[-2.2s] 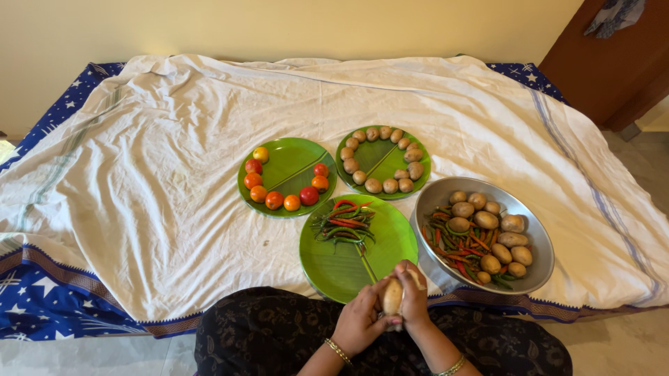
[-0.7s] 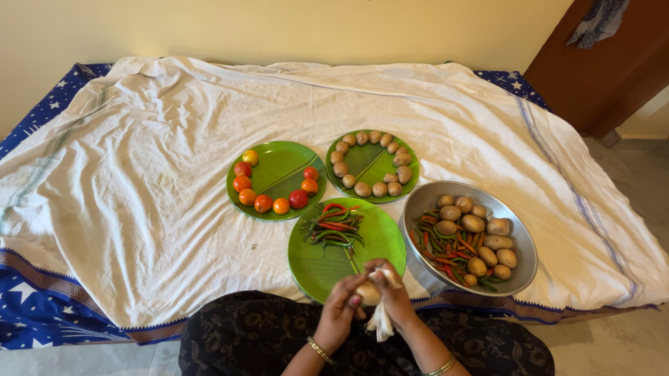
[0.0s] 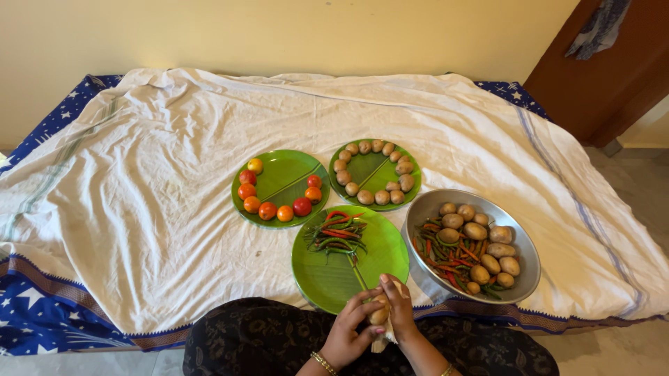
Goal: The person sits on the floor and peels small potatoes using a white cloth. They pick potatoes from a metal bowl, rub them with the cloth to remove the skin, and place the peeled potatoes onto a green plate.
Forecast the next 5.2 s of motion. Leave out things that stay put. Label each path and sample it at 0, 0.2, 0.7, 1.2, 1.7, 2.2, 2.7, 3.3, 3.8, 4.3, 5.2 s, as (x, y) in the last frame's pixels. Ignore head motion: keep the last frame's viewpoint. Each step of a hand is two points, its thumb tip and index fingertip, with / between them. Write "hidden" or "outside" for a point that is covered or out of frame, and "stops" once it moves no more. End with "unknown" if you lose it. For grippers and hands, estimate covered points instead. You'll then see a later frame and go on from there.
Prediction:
white cloth: (385, 334) (385, 323) (382, 329) (381, 320) (373, 328) (364, 334) (366, 310) (376, 346) (418, 301) (357, 307) (347, 308)
large oval potato: (379, 311) (377, 301) (373, 310) (371, 301) (371, 305) (354, 309) (366, 338) (361, 336) (379, 295) hidden hidden
left hand: (382, 328)/(381, 301) (366, 310)/(367, 288) (368, 331)/(371, 289) (364, 315)/(360, 283) (376, 326)/(373, 295) (353, 311)/(358, 294) (359, 315)/(372, 319) (355, 311)/(365, 309) (363, 286)/(392, 288) (340, 293)/(364, 279) (337, 283)/(339, 274)
right hand: (389, 278)/(383, 290) (391, 272)/(387, 289) (381, 277)/(377, 282) (385, 269)/(372, 271) (381, 280)/(367, 289) (365, 281)/(364, 294) (374, 294)/(376, 252) (366, 312)/(350, 300) (435, 265)/(420, 252) (353, 312)/(349, 274) (357, 299)/(340, 276)

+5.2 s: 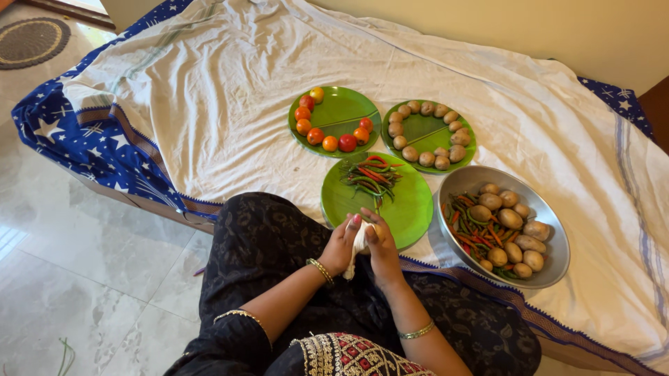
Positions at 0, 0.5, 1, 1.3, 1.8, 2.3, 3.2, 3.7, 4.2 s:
white cloth: (359, 241) (355, 251) (352, 255) (352, 251) (351, 253) (353, 255) (361, 266) (375, 257) (369, 241)
large oval potato: hidden (370, 244) (405, 175) (427, 153) (426, 157) (427, 147) stops
small oval potato: (513, 252) (513, 252) (513, 252) (513, 252) (513, 252) hidden hidden hidden (489, 203)
left hand: (356, 220)/(361, 215) (353, 226)/(362, 231) (346, 226)/(360, 233) (346, 230)/(359, 235) (347, 237)/(359, 242) (348, 234)/(360, 240) (367, 241)/(370, 262) (378, 235)/(384, 245) (368, 218)/(377, 211)
right hand: (369, 230)/(361, 211) (387, 233)/(363, 229) (411, 174)/(409, 173) (422, 153)/(434, 147) (430, 155)/(426, 152) (455, 166)/(458, 155) (495, 247)/(512, 251) (491, 244)/(512, 241) (477, 197)/(490, 195)

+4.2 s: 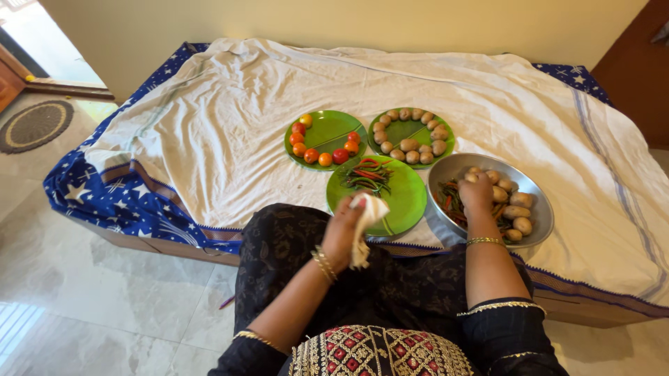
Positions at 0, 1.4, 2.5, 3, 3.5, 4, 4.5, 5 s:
white cloth: (367, 221) (407, 218) (330, 235) (325, 219) (344, 241) (336, 238) (336, 241) (341, 243)
small oval potato: (470, 179) (438, 181) hidden (403, 236) (382, 233) (360, 230) (338, 228) (343, 232)
left hand: (362, 201)/(369, 195) (396, 190)/(407, 162) (318, 205)/(330, 171) (317, 202)/(325, 199) (341, 239)/(344, 231) (336, 239)/(346, 232) stops
right hand: (460, 177)/(471, 174) (426, 183)/(434, 172) (391, 273)/(394, 256) (390, 249)/(394, 244) (344, 229)/(352, 213) (332, 246)/(336, 218) (336, 240)/(354, 208) (351, 236)/(370, 209)

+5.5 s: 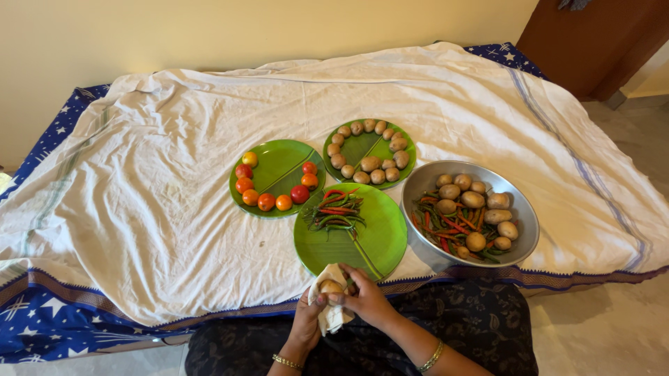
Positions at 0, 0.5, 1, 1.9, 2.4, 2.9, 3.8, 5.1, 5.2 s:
white cloth: (331, 301) (330, 302) (330, 302) (325, 285) (327, 296) (333, 302) (326, 294) (353, 294) (366, 285)
left hand: (323, 294)/(330, 283) (323, 294)/(331, 284) (324, 293)/(331, 282) (323, 296)/(328, 291) (324, 295)/(334, 295) (341, 302)/(346, 296) (323, 295)/(335, 287) (333, 294)/(356, 295) (342, 299)/(361, 302)
right hand: (331, 297)/(339, 265) (329, 302)/(331, 288) (329, 300)/(334, 295) (331, 304)/(339, 280) (324, 312)/(321, 279) (343, 293)/(332, 285) (321, 307)/(320, 272) (347, 301)/(349, 272) (361, 293)/(364, 260)

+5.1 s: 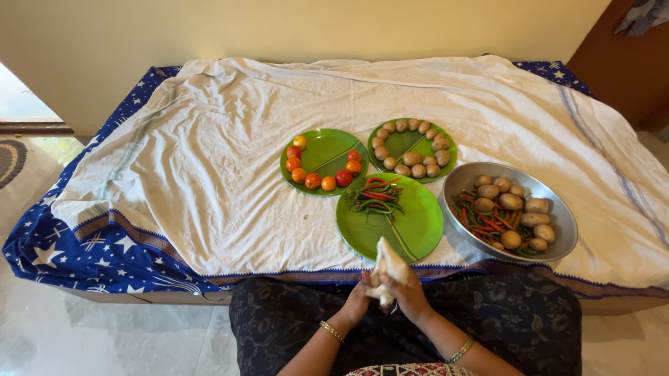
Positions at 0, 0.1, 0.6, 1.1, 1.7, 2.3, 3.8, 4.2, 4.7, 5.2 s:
white cloth: (388, 270) (401, 264) (409, 261) (409, 243) (390, 253) (395, 249) (392, 253) (388, 240) (387, 248) (391, 248)
left hand: (365, 272)/(386, 278) (374, 278)/(389, 285) (382, 330)/(374, 323) (372, 279)/(376, 273) (386, 260)/(377, 238) (383, 249)/(375, 225) (383, 252)/(380, 236) (380, 255)/(377, 241) (369, 245)/(371, 242) (381, 255)/(379, 238)
right hand: (383, 275)/(385, 252) (396, 268)/(400, 242) (402, 263)/(406, 245) (401, 244)/(397, 236) (389, 245)/(378, 251) (392, 242)/(385, 243) (386, 239)/(378, 248) (384, 245)/(370, 235) (383, 244)/(372, 245) (386, 241)/(378, 248)

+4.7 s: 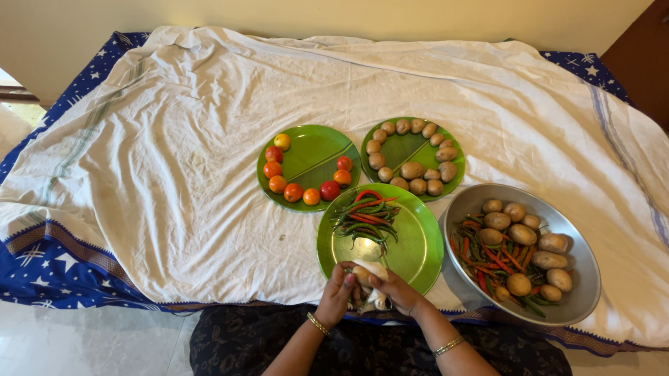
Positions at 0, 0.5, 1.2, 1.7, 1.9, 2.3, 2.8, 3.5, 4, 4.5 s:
left hand: (354, 276)/(357, 270) (367, 290)/(367, 268) (375, 291)/(367, 269) (380, 292)/(363, 265) (376, 288)/(364, 263) (350, 271)/(361, 270) (364, 288)/(359, 263) (359, 287)/(357, 263) (364, 287)/(357, 264) (357, 282)/(354, 255)
right hand: (371, 279)/(358, 272) (374, 272)/(365, 276) (376, 266)/(362, 272) (370, 267)/(361, 264) (370, 270)/(360, 263) (366, 279)/(352, 273) (372, 267)/(361, 269) (362, 274)/(354, 266) stops

